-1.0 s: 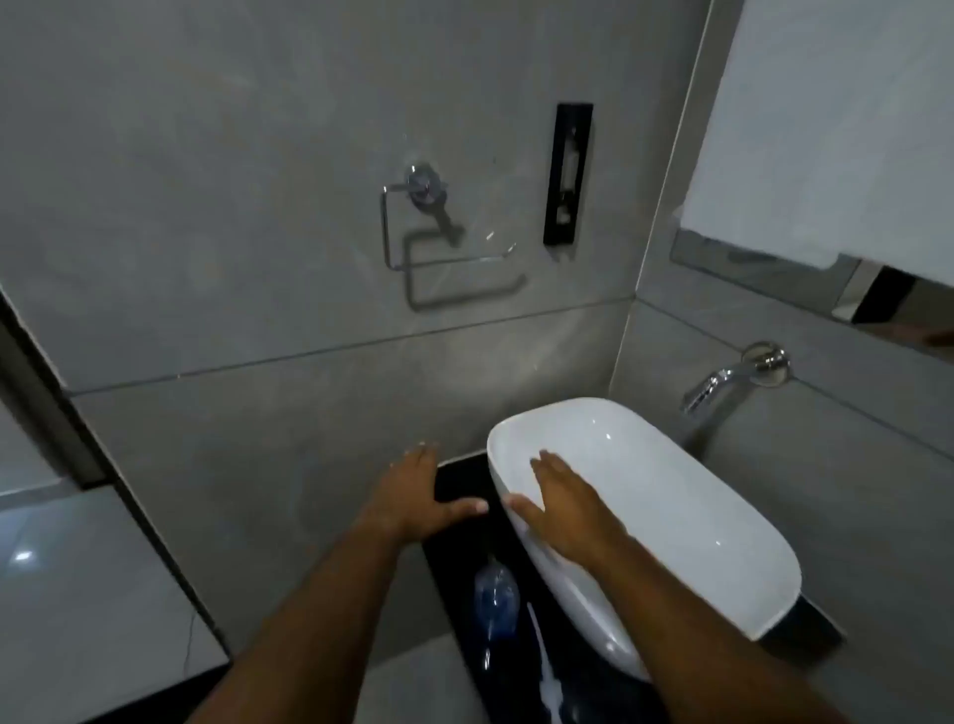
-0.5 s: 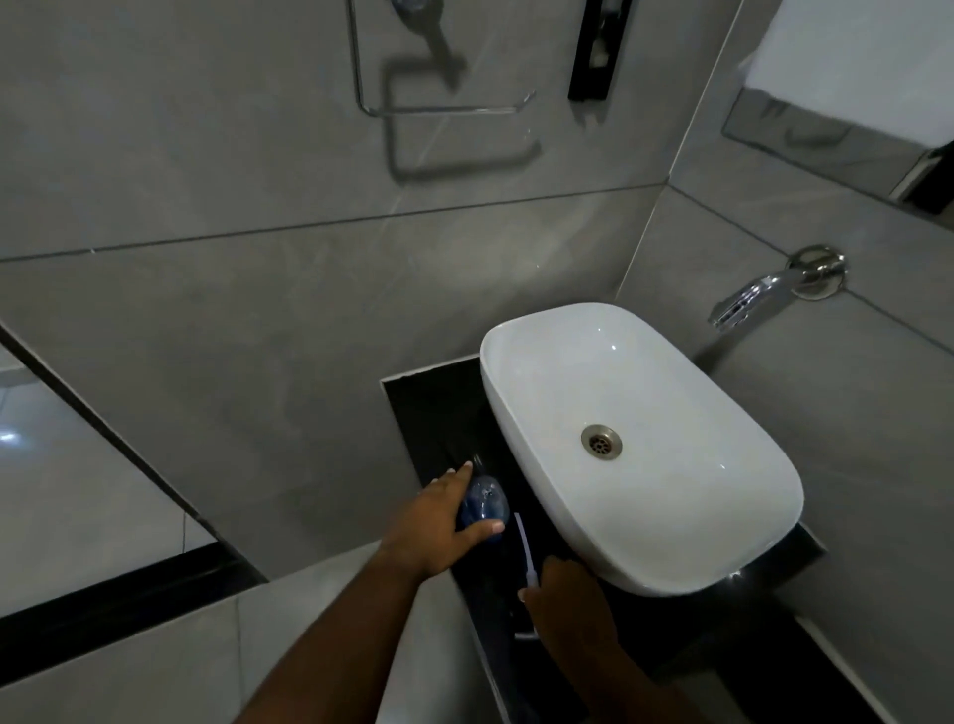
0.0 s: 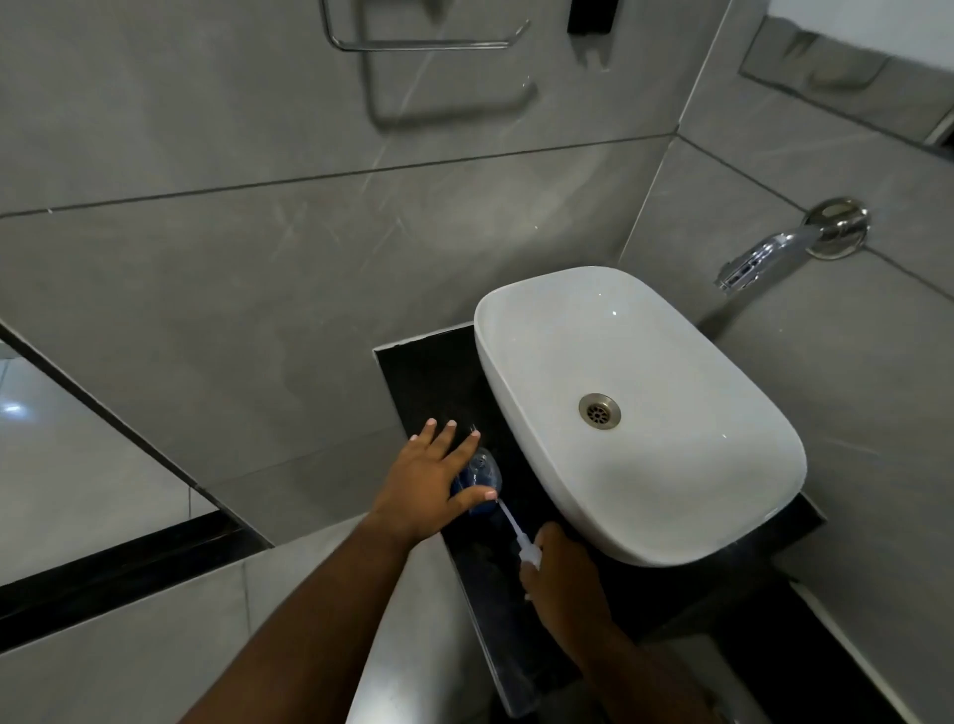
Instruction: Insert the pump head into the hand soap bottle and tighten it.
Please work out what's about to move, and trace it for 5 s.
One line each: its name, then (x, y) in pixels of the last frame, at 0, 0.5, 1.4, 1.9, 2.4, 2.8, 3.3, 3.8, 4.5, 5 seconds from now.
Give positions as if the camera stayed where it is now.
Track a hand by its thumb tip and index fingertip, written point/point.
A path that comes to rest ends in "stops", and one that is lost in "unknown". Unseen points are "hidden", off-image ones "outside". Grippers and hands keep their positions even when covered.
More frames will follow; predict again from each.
white pump head with dip tube: (528, 551) (557, 442) (475, 453) (485, 450) (482, 456) (479, 458) (477, 452) stops
right hand: (524, 550)/(536, 552) (555, 452)/(558, 427) (466, 466)/(469, 443) (469, 462)/(491, 454) (475, 468)/(483, 438) (483, 467)/(483, 441) (478, 461)/(484, 456) (480, 462)/(497, 458) (481, 468)/(492, 462) (480, 464)/(488, 451)

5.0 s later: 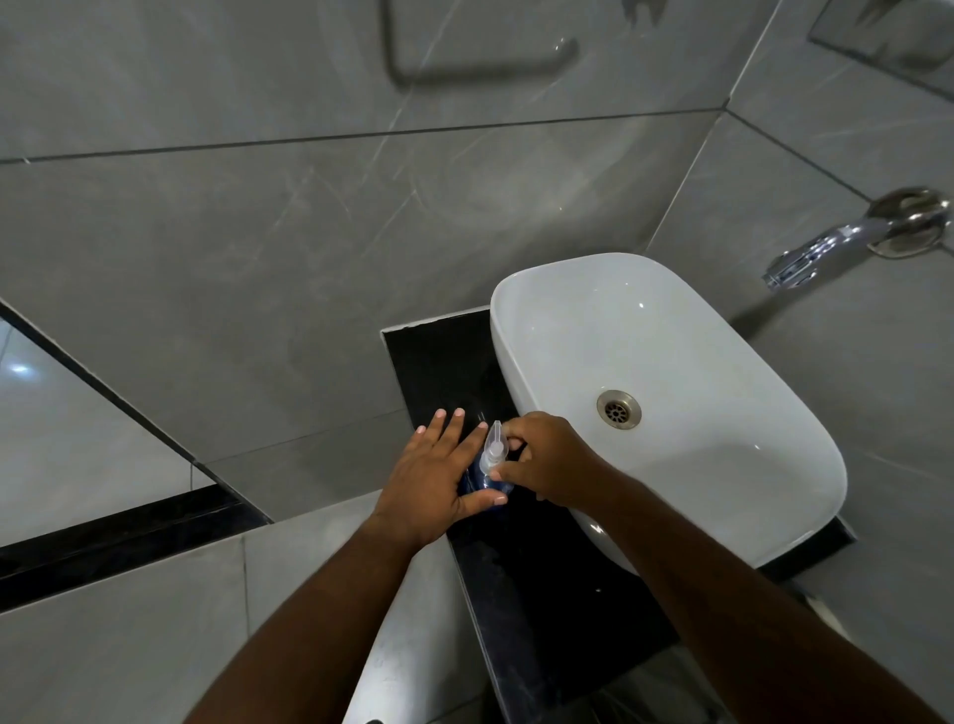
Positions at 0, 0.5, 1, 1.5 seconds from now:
right hand: (492, 464)/(500, 450) (488, 470)/(496, 453) (478, 464)/(494, 458) (485, 445)/(482, 433)

